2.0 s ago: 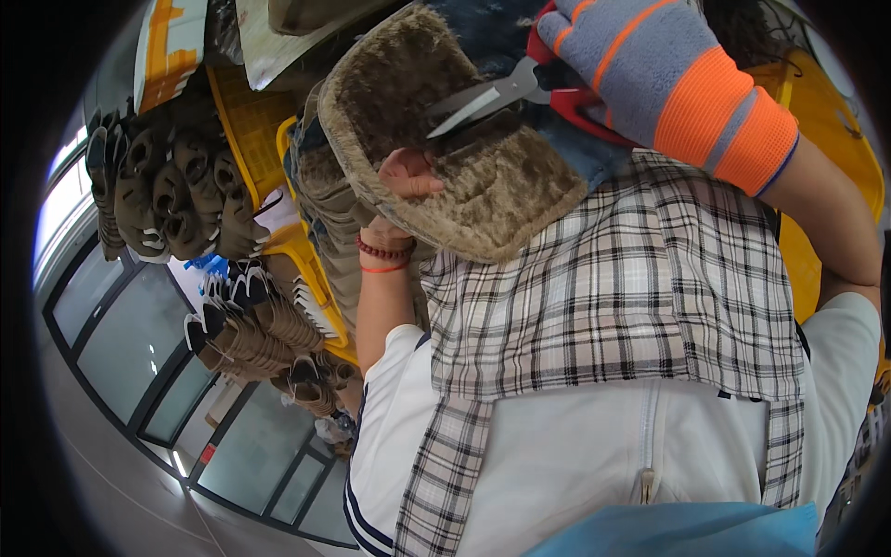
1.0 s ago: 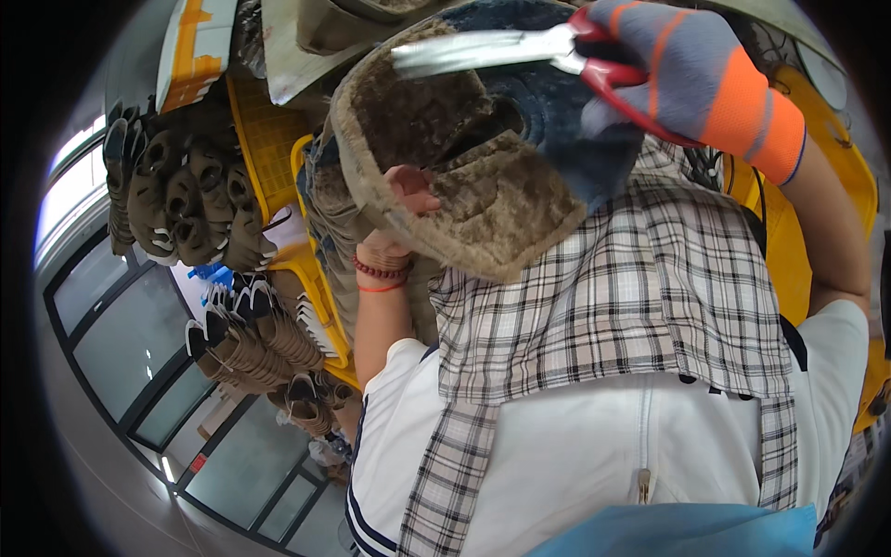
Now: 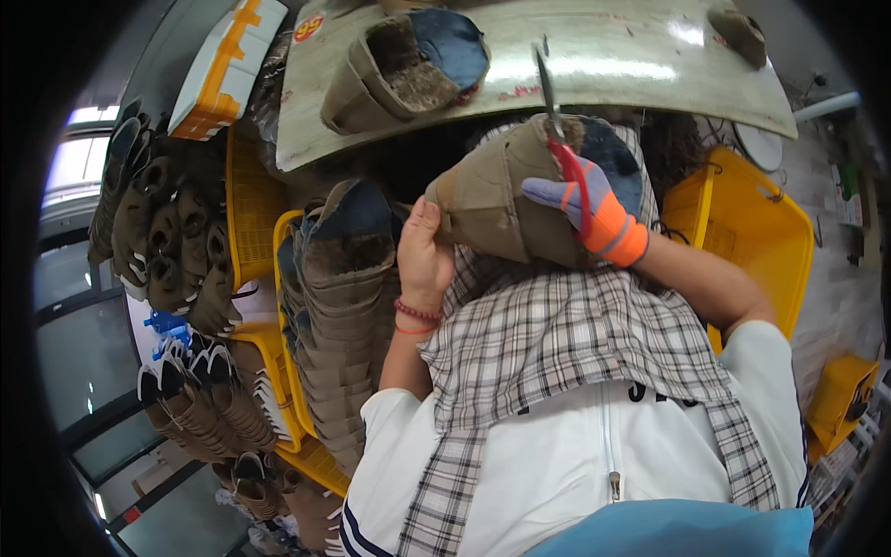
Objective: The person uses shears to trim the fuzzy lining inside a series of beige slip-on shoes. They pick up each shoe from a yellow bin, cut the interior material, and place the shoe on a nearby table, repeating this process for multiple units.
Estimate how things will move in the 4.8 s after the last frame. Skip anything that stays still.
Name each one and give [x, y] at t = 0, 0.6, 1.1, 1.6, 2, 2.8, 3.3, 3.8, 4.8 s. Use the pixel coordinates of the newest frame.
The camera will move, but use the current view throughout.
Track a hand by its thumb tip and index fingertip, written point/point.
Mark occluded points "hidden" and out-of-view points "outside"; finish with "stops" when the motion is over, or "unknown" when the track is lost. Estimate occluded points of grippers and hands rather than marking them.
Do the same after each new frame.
red-handled shears: [555, 132] [551, 13] outside [454, 22] [663, 0] [741, 15] [400, 166] [558, 202] [517, 212]
beige fur-lined shoe upper: [522, 192] [534, 63] [478, 41] [469, 39] [472, 33] stops
stack of beige shoe uppers: [397, 72] [397, 72] [388, 82] [388, 82] [392, 95] [371, 93] stops
beige fur-lined shoe upper: [738, 33] [738, 33] [738, 33] [738, 33] [738, 33] [761, 98] [557, 221] [491, 234] [487, 252]
left hand: [428, 203]/[446, 181] [324, 113]/[341, 103] [333, 82]/[359, 72] [356, 103]/[363, 87] [333, 121]/[340, 113] [511, 64]/[523, 59] [496, 215]/[513, 205] [433, 262]/[445, 258] [433, 274]/[443, 260]
right hand: [523, 190]/[534, 166] [496, 70]/[513, 35] [443, 39]/[448, 38] [441, 39]/[437, 51] outside [762, 49]/[752, 18] [439, 192]/[448, 171] [569, 218]/[575, 195] [544, 217]/[552, 200]

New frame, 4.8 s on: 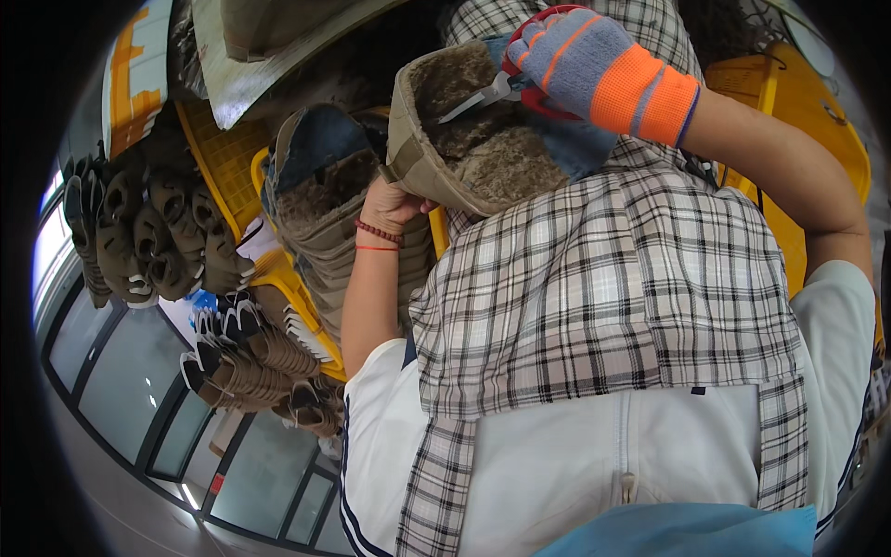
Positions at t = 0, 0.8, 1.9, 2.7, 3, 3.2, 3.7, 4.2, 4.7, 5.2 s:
red-handled shears: [501, 88] [495, 87] [515, 117] outside hidden hidden hidden hidden hidden hidden
stack of beige shoe uppers: [271, 25] [271, 25] [271, 25] [271, 25] outside outside outside [277, 12] stops
beige fur-lined shoe upper: [480, 132] [481, 134] [469, 129] outside hidden hidden outside outside stops
left hand: [418, 174]/[427, 154] [430, 173]/[431, 150] [418, 173]/[422, 153] [407, 58]/[420, 31] [240, 40]/[251, 37] [241, 29]/[255, 13] outside [203, 4]/[202, 15] unknown
right hand: [541, 90]/[549, 67] [520, 96]/[523, 70] [552, 97]/[558, 87] [433, 41]/outside unknown

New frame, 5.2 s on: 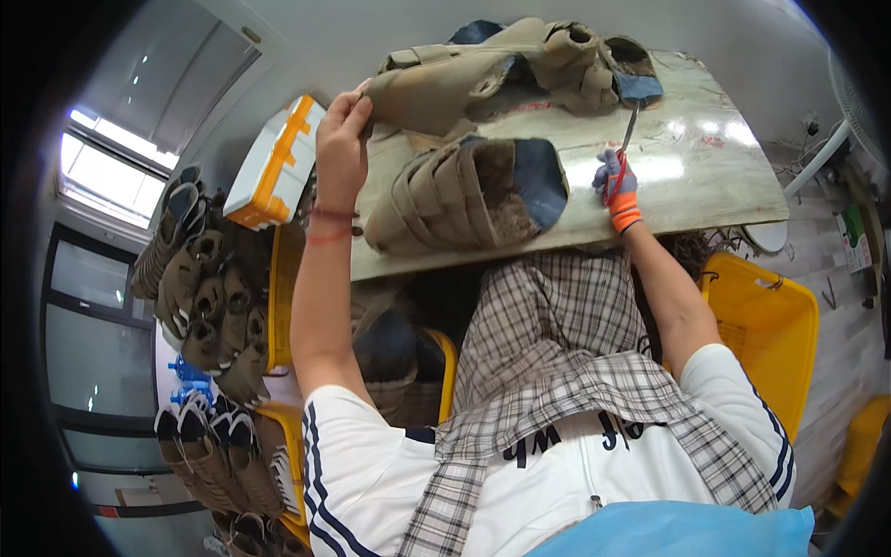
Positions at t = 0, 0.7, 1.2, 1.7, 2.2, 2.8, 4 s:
red-handled shears: [622, 150] [581, 321] [591, 278] [559, 322] [535, 350] [529, 368] [519, 368]
beige fur-lined shoe upper: [434, 95] [519, 372] [509, 365] [499, 340] [499, 351] [503, 370] [498, 366]
left hand: [367, 101]/[373, 98] [459, 367]/[466, 361] [452, 353]/[462, 351] [435, 355]/[452, 352] [448, 372]/[465, 371] [456, 397]/[466, 384] [457, 394]/[461, 383]
right hand: [614, 150]/[600, 158] [607, 322]/[596, 306] [608, 295]/[605, 271] [574, 327]/[573, 308] [558, 353]/[559, 332] [555, 373]/[560, 359] [547, 358]/[548, 348]

